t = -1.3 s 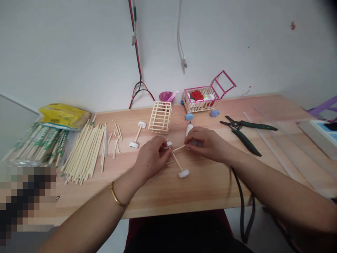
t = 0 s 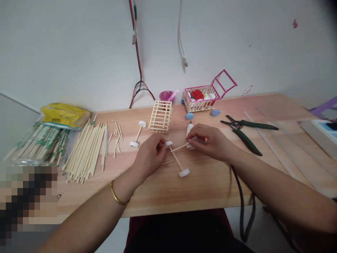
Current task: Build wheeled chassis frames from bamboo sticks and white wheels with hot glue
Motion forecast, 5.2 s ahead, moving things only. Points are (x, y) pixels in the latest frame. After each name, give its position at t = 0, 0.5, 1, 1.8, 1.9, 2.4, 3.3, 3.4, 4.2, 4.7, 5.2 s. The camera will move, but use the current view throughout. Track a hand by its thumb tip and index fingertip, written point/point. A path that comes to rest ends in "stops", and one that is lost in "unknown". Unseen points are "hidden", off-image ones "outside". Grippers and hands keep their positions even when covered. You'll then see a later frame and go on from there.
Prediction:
left hand: (165, 145)/(166, 145) (165, 148)/(165, 150) (188, 183)/(186, 168) (187, 180)/(185, 169) (189, 185)/(185, 169) (164, 144)/(166, 145) (158, 139)/(162, 138) (156, 139)/(161, 137) (169, 150)/(174, 150) stops
right hand: (191, 141)/(188, 142) (190, 141)/(188, 141) (193, 137)/(191, 137) (193, 135)/(191, 135) (194, 134)/(192, 134) (197, 132)/(195, 132) (196, 135)/(195, 136) stops

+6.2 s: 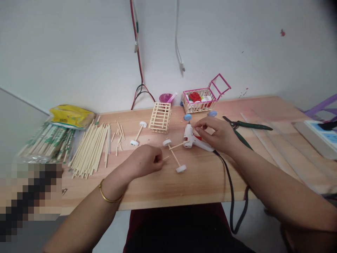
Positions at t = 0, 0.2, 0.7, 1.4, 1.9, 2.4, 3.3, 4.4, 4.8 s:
short bamboo stick: (164, 159) (164, 154) (163, 144) (178, 153) (179, 149) (179, 151) stops
left hand: (160, 161)/(158, 164) (161, 158)/(161, 159) (166, 148)/(166, 146) (173, 156)/(179, 155) (170, 153)/(170, 157) (171, 157)/(175, 160) stops
right hand: (198, 129)/(196, 130) (197, 129)/(196, 130) (193, 133)/(191, 134) (185, 152)/(182, 150) (190, 144)/(188, 146) (190, 146)/(188, 148) stops

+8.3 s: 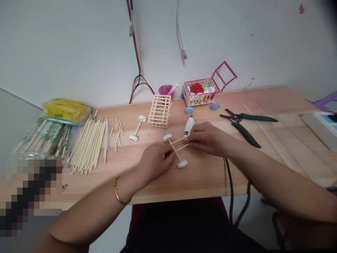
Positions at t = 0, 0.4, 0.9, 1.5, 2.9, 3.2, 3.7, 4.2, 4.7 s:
short bamboo stick: (181, 148) (181, 148) (182, 149) (183, 150) (168, 128) (170, 129) (171, 130) (171, 129) (165, 122)
white hot glue gun: (190, 127) (190, 127) (190, 127) (190, 127) (194, 133) (194, 133) (204, 125) (210, 114) (210, 120)
left hand: (173, 153)/(175, 157) (173, 153)/(175, 157) (174, 154)/(175, 159) (174, 154)/(174, 159) (165, 137)/(165, 140) (169, 138)/(169, 139) (169, 139)/(169, 140) (170, 137)/(170, 139) (164, 132)/(163, 135)
right hand: (191, 144)/(189, 145) (191, 144)/(188, 144) (192, 144)/(190, 145) (192, 146)/(190, 147) (198, 142)/(199, 135) (201, 140)/(201, 133) (207, 132)/(209, 124) (208, 125)/(211, 120) (205, 133)/(202, 132)

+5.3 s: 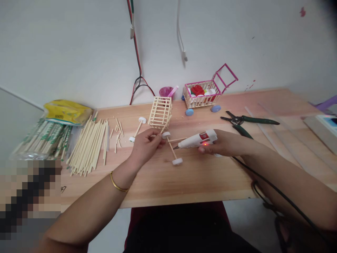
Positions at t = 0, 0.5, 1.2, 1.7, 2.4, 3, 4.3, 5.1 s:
short bamboo stick: (165, 126) (165, 126) (166, 126) (166, 126) (166, 126) (166, 126) (178, 139) (178, 149)
white hot glue gun: (200, 140) (198, 140) (198, 141) (199, 141) (200, 142) (199, 142) (209, 123) (210, 127)
left hand: (164, 134)/(164, 137) (164, 134)/(164, 137) (163, 134)/(164, 137) (163, 135)/(164, 137) (163, 135)/(164, 137) (163, 135)/(165, 137) (168, 147)/(168, 152) (171, 153)/(172, 157)
right hand: (198, 152)/(195, 152) (196, 152)/(190, 151) (196, 154)/(187, 149) (196, 154)/(187, 148) (196, 156)/(186, 148) (196, 157)/(186, 148) (207, 131)/(210, 117) (188, 145)/(184, 146)

